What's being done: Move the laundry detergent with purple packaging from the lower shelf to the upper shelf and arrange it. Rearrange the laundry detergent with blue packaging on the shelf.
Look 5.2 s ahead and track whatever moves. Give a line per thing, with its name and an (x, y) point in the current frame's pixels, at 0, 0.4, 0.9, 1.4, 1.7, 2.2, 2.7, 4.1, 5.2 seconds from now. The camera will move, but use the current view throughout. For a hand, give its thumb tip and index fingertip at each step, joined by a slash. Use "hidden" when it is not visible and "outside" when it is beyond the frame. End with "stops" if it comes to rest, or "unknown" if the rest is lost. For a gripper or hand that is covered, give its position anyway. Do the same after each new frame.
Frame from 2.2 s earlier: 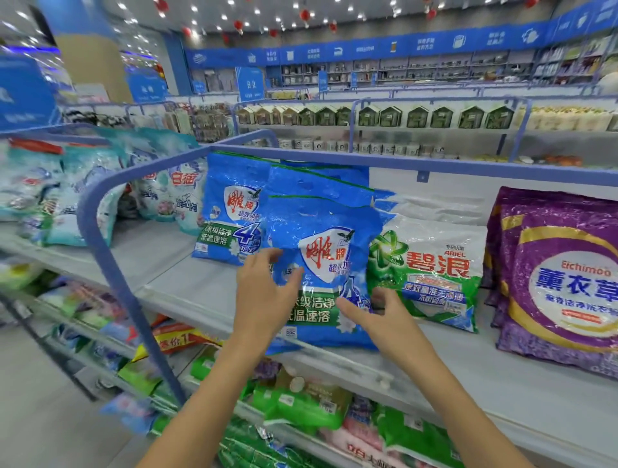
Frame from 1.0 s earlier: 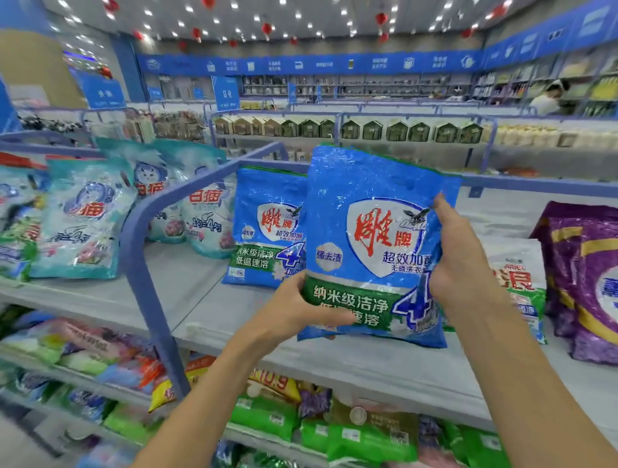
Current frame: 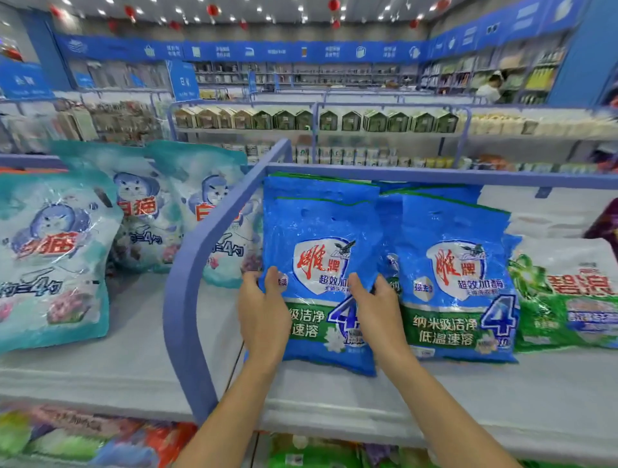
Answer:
blue detergent bag: (322, 282) (312, 280) (298, 278) stops
blue detergent bag: (456, 278) (456, 278) (447, 278) (442, 274) (438, 286) (438, 278) (436, 277) (434, 289) (434, 289)
purple lavender detergent bag: hidden hidden hidden hidden hidden hidden hidden outside (351, 440)
left hand: (266, 268)/(271, 281) (260, 268)/(258, 274) (447, 284)/(429, 283) (414, 258)/(408, 259) (406, 260)/(403, 268) (398, 243)/(402, 265) (463, 348)/(404, 280) outside outside/(348, 451)
right hand: (352, 272)/(346, 280) (357, 266)/(353, 263) (485, 301)/(487, 296) (490, 250)/(490, 243) (484, 257)/(479, 262) (488, 234)/(492, 256) (459, 352)/(490, 290) outside (410, 458)/(406, 444)

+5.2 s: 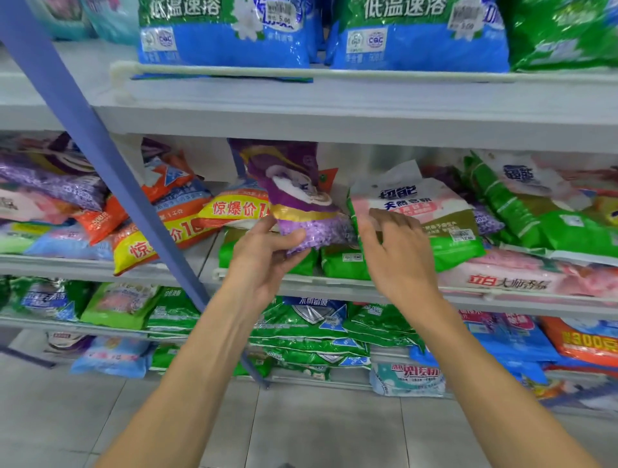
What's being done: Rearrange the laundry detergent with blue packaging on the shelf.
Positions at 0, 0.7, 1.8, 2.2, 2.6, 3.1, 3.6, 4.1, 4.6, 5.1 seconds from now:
purple lavender detergent bag: (295, 196) (287, 229) outside outside outside outside outside outside outside outside
left hand: (306, 238)/(293, 213) (290, 249)/(298, 226) unknown
right hand: (363, 212)/(366, 220) (318, 275)/(324, 220) unknown

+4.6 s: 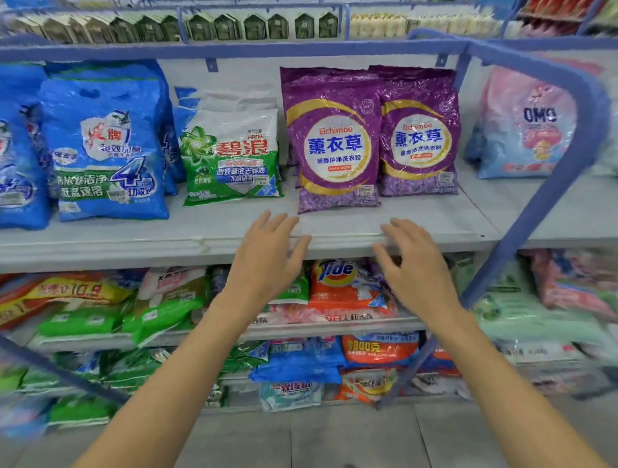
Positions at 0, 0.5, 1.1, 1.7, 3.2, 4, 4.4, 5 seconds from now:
purple lavender detergent bag: hidden (390, 268) (390, 268) (376, 268) (368, 181) (337, 162) (345, 161) (334, 150)
purple lavender detergent bag: (415, 285) (415, 285) (423, 270) (405, 275) (456, 195) (425, 154) (425, 157) (401, 145)
left hand: (304, 240)/(291, 221) (338, 310)/(329, 277) (385, 275)/(368, 265) (381, 277)/(378, 273) (370, 224)/(365, 189) (309, 126)/(310, 121) (318, 120)/(320, 123) (383, 96)/(388, 99)
right hand: (377, 246)/(383, 224) (406, 318)/(431, 299) (411, 277)/(425, 282) (412, 264)/(414, 271) (478, 177)/(469, 164) (443, 106)/(447, 111) (473, 87)/(459, 110) (435, 153)/(446, 134)

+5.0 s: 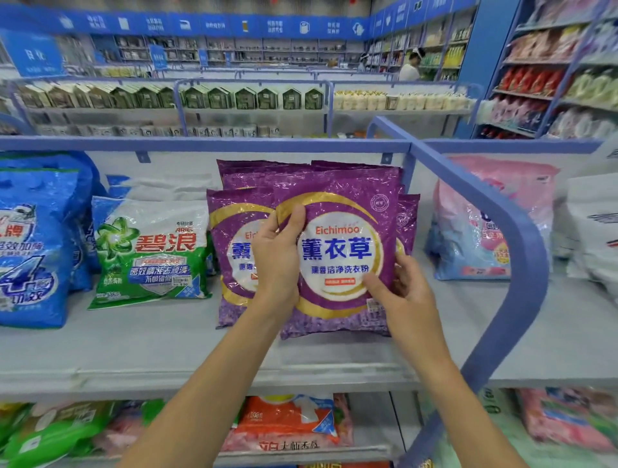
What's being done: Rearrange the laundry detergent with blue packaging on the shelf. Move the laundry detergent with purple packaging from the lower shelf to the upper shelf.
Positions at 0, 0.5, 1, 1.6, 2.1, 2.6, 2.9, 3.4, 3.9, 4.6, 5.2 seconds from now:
purple lavender detergent bag: (338, 251) (363, 263) (367, 260) (372, 250) (372, 252) (365, 261) stops
green and white soap powder bag: (58, 429) (58, 429) (58, 429) (58, 429) (58, 429) (58, 429) (58, 429) (58, 429) (58, 429) (45, 417) (7, 407)
left hand: (304, 208)/(309, 211) (365, 340)/(308, 244) (368, 329)/(308, 253) (366, 321)/(328, 249) (331, 340)/(321, 300) outside/(221, 441) outside outside outside (11, 424)/(41, 411) outside
right hand: (364, 274)/(378, 251) (389, 285)/(404, 270) (369, 336)/(402, 279) (373, 319)/(397, 278) (375, 328)/(404, 300) outside/(390, 417) outside outside outside/(61, 458) (50, 418)/(78, 418) (32, 414)/(55, 402)

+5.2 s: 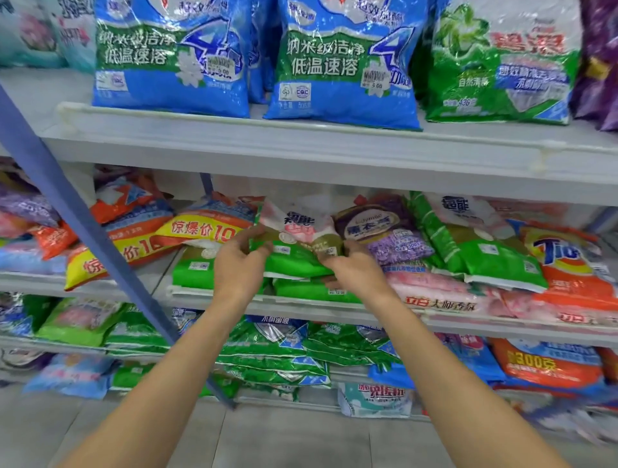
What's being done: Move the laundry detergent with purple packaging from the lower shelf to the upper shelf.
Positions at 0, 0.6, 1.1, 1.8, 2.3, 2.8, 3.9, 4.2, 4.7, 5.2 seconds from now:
purple lavender detergent bag: (381, 232) (374, 231) (408, 253) outside outside outside outside (607, 94) outside outside
left hand: (269, 241)/(267, 226) (363, 280)/(354, 243) (412, 293)/(368, 240) outside outside outside outside outside outside outside
right hand: (315, 252)/(324, 247) (375, 248)/(388, 254) (418, 293)/(415, 257) outside outside outside outside outside outside outside

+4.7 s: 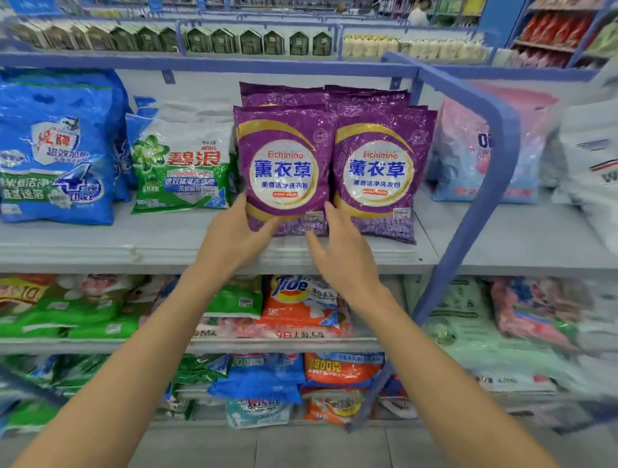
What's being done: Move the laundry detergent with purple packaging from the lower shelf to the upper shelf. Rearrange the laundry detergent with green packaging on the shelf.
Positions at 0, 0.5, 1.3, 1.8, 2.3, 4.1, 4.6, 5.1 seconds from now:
green and white soap powder bag: (237, 297) (237, 297) (237, 297) (237, 297) (237, 297) (201, 293) (164, 303) hidden
left hand: (280, 220)/(262, 202) (255, 295)/(238, 252) (400, 440)/(377, 373) (297, 459)/(269, 402) (199, 384)/(184, 350) (152, 300)/(166, 290) (97, 290)/(107, 291) (37, 276)/outside
right hand: (310, 230)/(328, 199) (322, 295)/(338, 260) outside/(518, 443) (388, 447)/(404, 409) (262, 388)/(290, 349) (172, 290)/(173, 296) (125, 308)/(132, 305) unknown

